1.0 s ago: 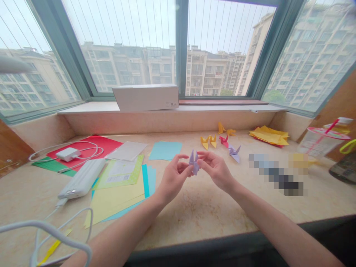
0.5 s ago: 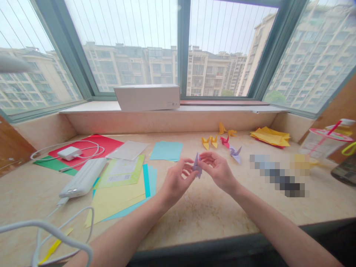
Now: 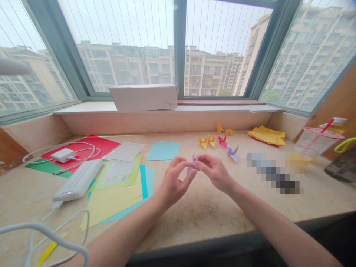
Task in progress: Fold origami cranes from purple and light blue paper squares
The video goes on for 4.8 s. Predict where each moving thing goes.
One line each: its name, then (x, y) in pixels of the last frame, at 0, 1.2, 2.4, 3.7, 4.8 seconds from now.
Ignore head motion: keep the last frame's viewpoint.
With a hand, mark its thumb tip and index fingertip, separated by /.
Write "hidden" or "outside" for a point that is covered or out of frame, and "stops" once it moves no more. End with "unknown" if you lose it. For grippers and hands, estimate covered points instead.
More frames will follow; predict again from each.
purple origami crane: (193, 164) (188, 168) (192, 164) (188, 170) (188, 171)
right hand: (196, 163)/(194, 163) (193, 168)/(193, 166) (200, 163)/(198, 161) (195, 168)/(194, 168) (192, 168)/(194, 171)

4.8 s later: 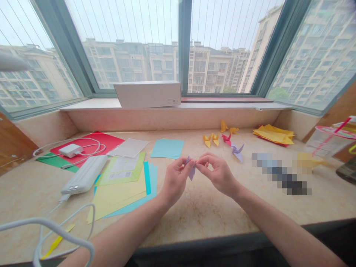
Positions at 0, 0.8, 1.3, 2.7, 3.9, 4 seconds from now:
purple origami crane: (191, 169) (195, 158) (194, 159) (203, 158) (192, 158) (191, 160)
left hand: (196, 162)/(196, 166) (194, 160)/(190, 156) (195, 161)/(192, 162) (193, 159)/(192, 171) (191, 159)/(188, 159) (190, 159)/(189, 161)
right hand: (196, 166)/(198, 169) (195, 165)/(193, 157) (200, 160)/(196, 155) (210, 155)/(208, 157) (198, 162)/(196, 155) (197, 164)/(194, 156)

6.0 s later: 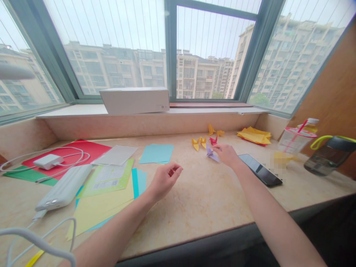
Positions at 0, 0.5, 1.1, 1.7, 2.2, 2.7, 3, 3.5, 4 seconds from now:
left hand: (182, 169)/(182, 175) (182, 169)/(181, 175) (181, 168)/(180, 173) (214, 152)/(209, 150) (213, 151)/(209, 148) (212, 152)/(210, 149) (211, 152)/(209, 149) (208, 151)/(206, 149) unknown

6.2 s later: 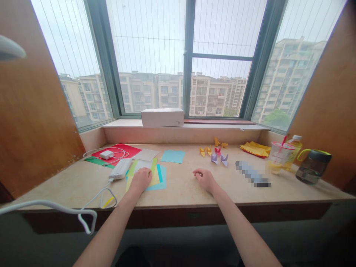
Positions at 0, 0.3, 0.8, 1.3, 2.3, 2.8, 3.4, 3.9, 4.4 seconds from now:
light blue paper square: (173, 156) (173, 156) (173, 156) (174, 158) (197, 154) (194, 166) (198, 177) (192, 179) (190, 184)
green origami packaging card: (142, 165) (142, 165) (143, 171) (149, 174) (161, 168) stops
stack of pale yellow and turquoise papers: (152, 180) (152, 180) (152, 184) (134, 186) (144, 175) stops
left hand: (150, 173)/(150, 176) (151, 175)/(150, 176) (156, 177)/(153, 176) (160, 180)/(158, 186) (186, 161)/(187, 158) (184, 162)/(185, 165) (183, 162)/(180, 156) (182, 166)/(183, 166) (182, 172)/(186, 170)

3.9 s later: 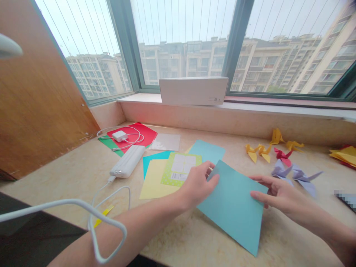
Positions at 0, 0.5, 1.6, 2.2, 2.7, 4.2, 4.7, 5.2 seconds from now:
light blue paper square: (235, 204) (232, 211) (238, 215) (240, 219) (243, 223) (247, 215) (250, 212) (255, 237)
green origami packaging card: (181, 169) (181, 169) (181, 169) (187, 169) (188, 165) (194, 176) stops
stack of pale yellow and turquoise papers: (155, 179) (155, 179) (155, 179) (159, 171) (163, 179) stops
left hand: (218, 177)/(219, 176) (217, 187)/(225, 183) (225, 196)/(227, 190) (196, 166)/(192, 153) (190, 146)/(192, 144) (233, 188)/(232, 171) (229, 191)/(229, 170) (237, 212)/(245, 206)
right hand: (250, 193)/(242, 181) (240, 188)/(231, 183) (236, 204)/(224, 190) (238, 209)/(226, 196) (240, 210)/(227, 196) (250, 184)/(249, 174) (254, 183)/(251, 178) (244, 194)/(239, 194)

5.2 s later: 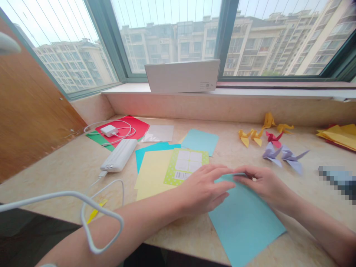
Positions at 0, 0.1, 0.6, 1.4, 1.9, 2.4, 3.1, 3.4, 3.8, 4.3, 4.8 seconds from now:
light blue paper square: (243, 216) (243, 220) (234, 193) (230, 206) stops
left hand: (228, 195)/(235, 189) (230, 197)/(236, 176) (213, 174)/(216, 166) (220, 187)/(222, 186) (222, 189)/(224, 187) (223, 191)/(221, 191) (221, 186)/(219, 190) (217, 185)/(221, 184) (219, 187)/(221, 186) (219, 187)/(222, 184) (217, 188)/(226, 177)
right hand: (234, 178)/(230, 178) (233, 183)/(226, 183) (240, 172)/(238, 165) (235, 182)/(221, 180) (234, 189)/(221, 182) (234, 190)/(222, 184) (235, 190)/(223, 186) (234, 192)/(223, 187) (234, 192)/(221, 183) (232, 193)/(220, 184) (231, 194)/(222, 188)

